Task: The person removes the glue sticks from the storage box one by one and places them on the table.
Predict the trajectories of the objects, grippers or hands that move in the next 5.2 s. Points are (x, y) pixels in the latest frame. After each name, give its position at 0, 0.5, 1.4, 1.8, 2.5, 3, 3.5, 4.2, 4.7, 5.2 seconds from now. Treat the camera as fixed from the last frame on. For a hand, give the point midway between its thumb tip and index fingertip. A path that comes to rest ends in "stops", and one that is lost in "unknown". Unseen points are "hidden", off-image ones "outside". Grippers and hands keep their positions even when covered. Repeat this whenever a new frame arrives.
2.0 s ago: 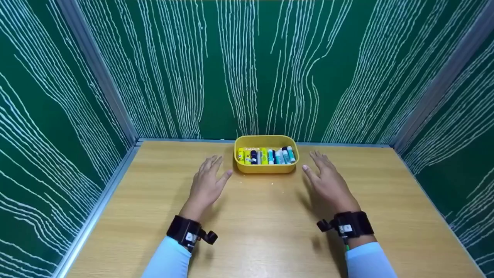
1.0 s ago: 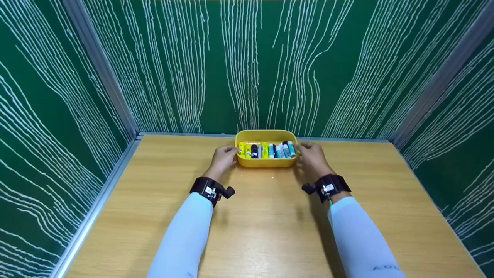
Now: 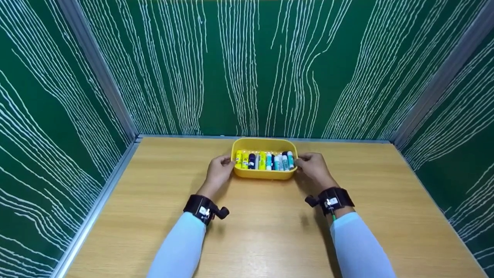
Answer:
yellow plastic storage box: (264, 158) (265, 165) (266, 176) (265, 180) stops
teal and white glue stick: (269, 161) (269, 161) (269, 161) (269, 161) (269, 161) (269, 161) hidden hidden (268, 181) (270, 182)
left hand: (243, 157) (242, 163) (240, 167) stops
right hand: (306, 157) (307, 163) (306, 171) (306, 173) (306, 174) (283, 171) (268, 177) (269, 178) (276, 180) (278, 177)

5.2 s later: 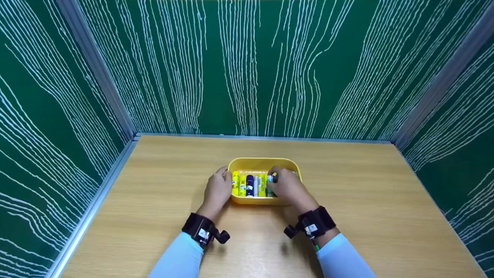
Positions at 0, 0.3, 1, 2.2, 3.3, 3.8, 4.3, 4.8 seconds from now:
teal and white glue stick: (270, 184) (277, 177) (305, 171) (302, 191) (301, 197) stops
right hand: (277, 178) (286, 168) (314, 159) (309, 180) (296, 169) (285, 177) (284, 180) (283, 181)

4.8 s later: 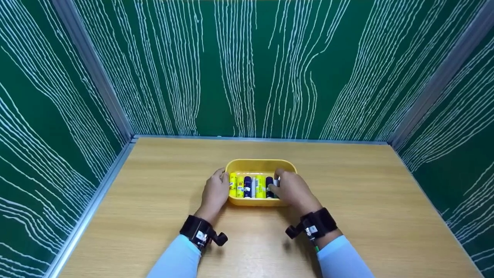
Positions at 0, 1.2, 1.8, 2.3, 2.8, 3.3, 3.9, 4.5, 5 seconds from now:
teal and white glue stick: (276, 187) (275, 185) (291, 173) (303, 173) (305, 184) (303, 188) stops
right hand: (280, 182) (280, 178) (298, 164) (311, 163) (311, 177) stops

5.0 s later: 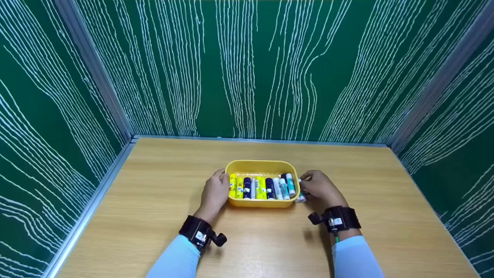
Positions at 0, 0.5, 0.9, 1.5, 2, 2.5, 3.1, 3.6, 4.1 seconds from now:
right hand: (310, 181) (309, 181) (309, 182) (309, 181) (310, 170) (295, 169) (289, 180) stops

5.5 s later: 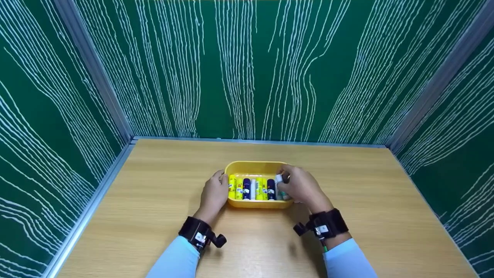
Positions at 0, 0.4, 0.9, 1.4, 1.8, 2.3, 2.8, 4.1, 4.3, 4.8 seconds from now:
teal and white glue stick: (280, 185) (285, 181) (296, 176) (306, 180) (307, 186) (306, 190) stops
right hand: (287, 179) (291, 172) (304, 167) (315, 171) (315, 179) (314, 183) (314, 183) (314, 183) (314, 183) (311, 171)

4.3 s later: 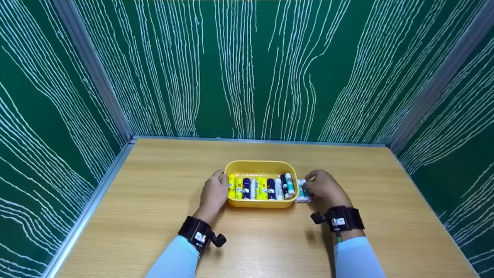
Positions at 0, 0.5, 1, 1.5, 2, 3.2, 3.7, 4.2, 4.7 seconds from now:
teal and white glue stick: (289, 185) (289, 185) (289, 185) (285, 182) (282, 182) (275, 183) (279, 182) (289, 175) (304, 175)
right hand: (314, 182) (311, 171) (294, 172) (289, 174) (289, 176) (281, 183) (285, 175) (296, 167) (311, 165)

